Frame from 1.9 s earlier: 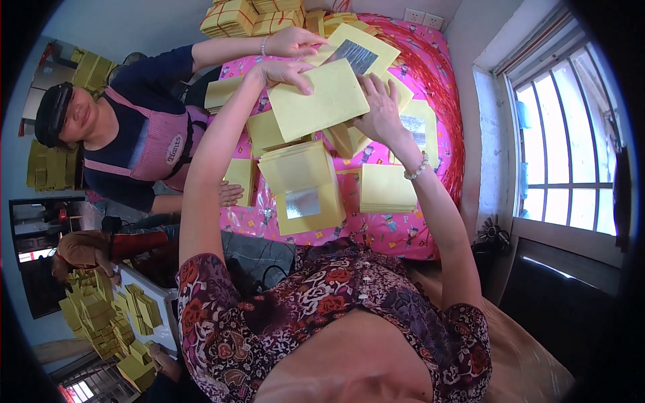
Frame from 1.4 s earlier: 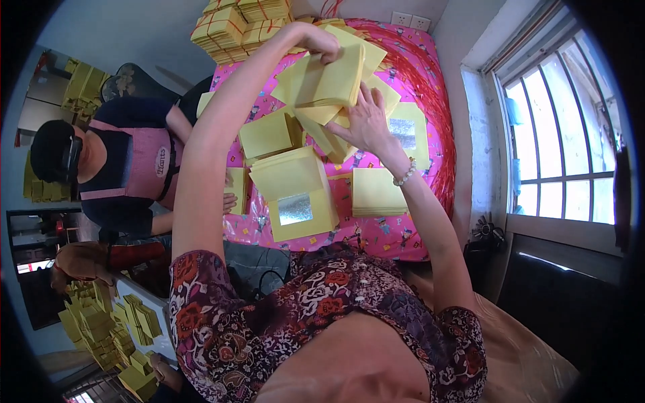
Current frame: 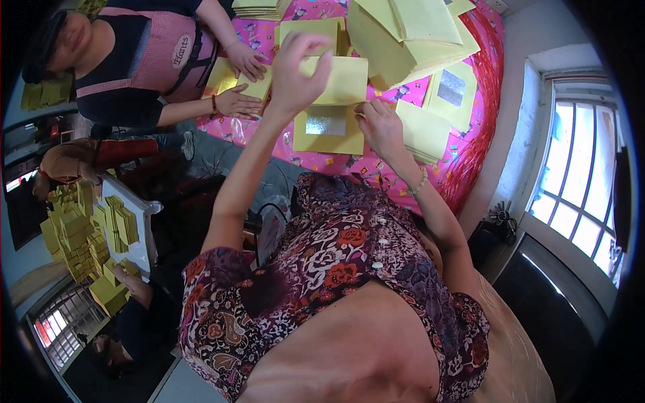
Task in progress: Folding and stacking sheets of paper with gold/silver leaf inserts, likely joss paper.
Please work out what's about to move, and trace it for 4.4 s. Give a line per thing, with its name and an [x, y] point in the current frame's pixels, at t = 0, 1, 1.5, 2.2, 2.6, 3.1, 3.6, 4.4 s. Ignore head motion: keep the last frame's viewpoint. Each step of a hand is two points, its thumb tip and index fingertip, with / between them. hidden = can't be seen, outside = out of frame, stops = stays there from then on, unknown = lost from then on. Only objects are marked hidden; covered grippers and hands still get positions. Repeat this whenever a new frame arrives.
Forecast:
yellow joss paper sheets with silver foil: [333, 93] [338, 83] [362, 90] [354, 88] [349, 88] [348, 86] [342, 86] [342, 86]
left hand: [328, 54]/[327, 39] [296, 86]/[302, 84] [354, 148]/[354, 127] [318, 87]/[304, 76] [324, 94]/[316, 79] [332, 99]/[334, 92] [336, 100]/[334, 95] [331, 104]/[330, 99]
right hand: [360, 118]/[360, 109] [392, 119]/[389, 110] [395, 133]/[394, 125] [394, 117]/[396, 111] [376, 117]/[385, 107] [385, 129]/[391, 119] [486, 152]/[494, 146] [480, 158]/[493, 151]

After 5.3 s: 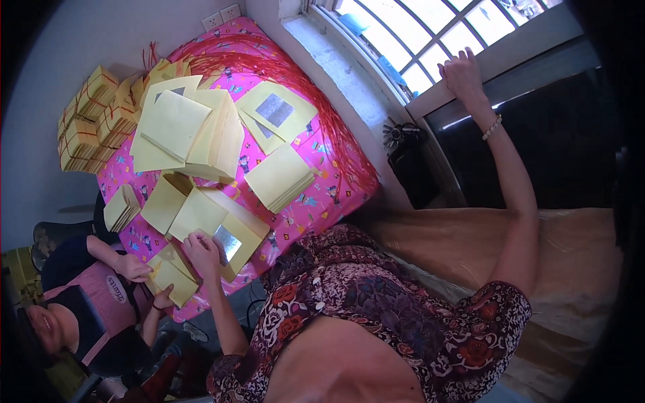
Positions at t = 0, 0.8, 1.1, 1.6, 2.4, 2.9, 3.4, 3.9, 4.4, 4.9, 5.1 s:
sliding window sash with metal frame: [494, 63] [466, 30] [437, 33] [411, 20] [421, 8] [358, 49] stops
left hand: [205, 239]/[201, 237] [205, 236]/[200, 235] [205, 233]/[200, 227] [206, 244]/[198, 236] [201, 258]/[192, 251] [197, 253]/[186, 251] [199, 251]/[188, 247] [198, 251]/[194, 244] [197, 251]/[193, 244] [194, 239]/[183, 236] [193, 244]/[182, 241]
right hand: [437, 62]/[450, 69] [424, 34]/[430, 40] [415, 15]/[425, 19] outside/[405, 3] outside/[407, 5] [293, 121]/[284, 117] [234, 221]/[225, 216] [246, 249]/[219, 229] [247, 241]/[222, 223] [205, 300]/[189, 317] [206, 320]/[191, 336]

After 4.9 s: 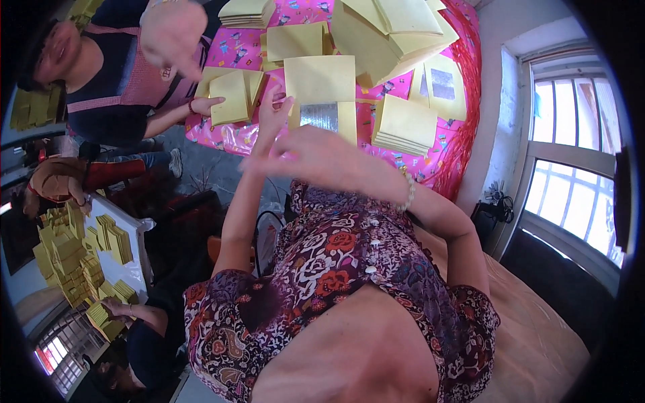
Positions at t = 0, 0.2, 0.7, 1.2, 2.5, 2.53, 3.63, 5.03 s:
yellow joss paper sheets with silver foil: [321, 82] [321, 82] [322, 81] [320, 79] [325, 80] [324, 80] [318, 85] [433, 143]
left hand: [293, 97]/[281, 85] [287, 100]/[277, 88] [273, 115]/[281, 101] [279, 126]/[281, 115] [292, 84]/[289, 83] [291, 83]/[288, 82] [298, 102]/[297, 87] [420, 127]/[420, 95]
right hand: [285, 167]/[250, 167] [269, 191]/[234, 193] [346, 122]/[338, 107] [328, 97]/[321, 84] [338, 76]/[337, 74] [337, 77]/[337, 73] [357, 108]/[375, 91] [447, 158]/[452, 151]

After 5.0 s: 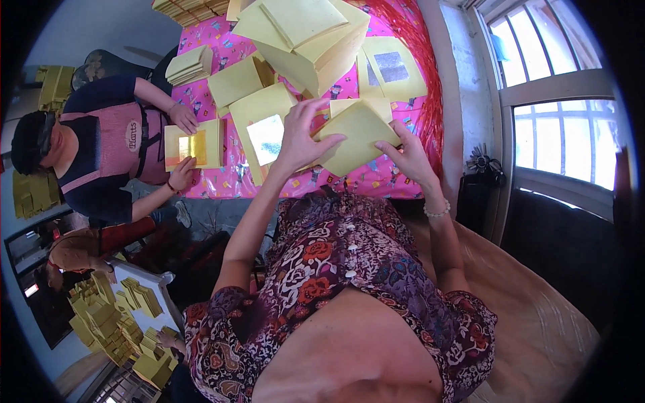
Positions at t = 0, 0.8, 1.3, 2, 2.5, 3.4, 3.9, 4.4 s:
yellow joss paper sheets with silver foil: [356, 137] [373, 131] [364, 120] [352, 126] [349, 124] [338, 124] stops
left hand: [335, 128]/[322, 99] [357, 116]/[358, 103] [346, 101]/[343, 88] [333, 116]/[333, 105] [343, 118]/[339, 103] [351, 132]/[340, 106] [348, 124]/[350, 110] [295, 148]/[295, 133]
right hand: [377, 144]/[382, 134] [389, 126]/[388, 115] [386, 129]/[387, 125] [369, 136]/[378, 137] [367, 135]/[381, 115] [363, 141]/[365, 118] [368, 130]/[367, 113] [350, 134]/[346, 120]

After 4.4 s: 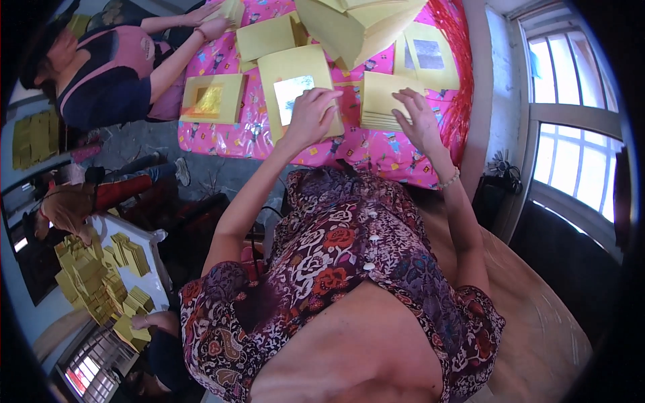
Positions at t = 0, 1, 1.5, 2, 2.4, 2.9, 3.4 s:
yellow joss paper sheets with silver foil: [295, 93] [299, 92] [297, 90] [294, 86] [291, 80] stops
left hand: [336, 111]/[340, 95] [295, 123]/[296, 121] [292, 117]/[293, 117] [281, 126]/[279, 104] [271, 103]/[268, 95] [271, 96]/[262, 96] [269, 90]/[262, 91]
right hand: [396, 112]/[396, 96] [328, 122]/[334, 117] [325, 114]/[331, 110] [324, 109]/[331, 100] [324, 100]/[329, 88] [322, 88]/[334, 87] [322, 80]/[335, 84]

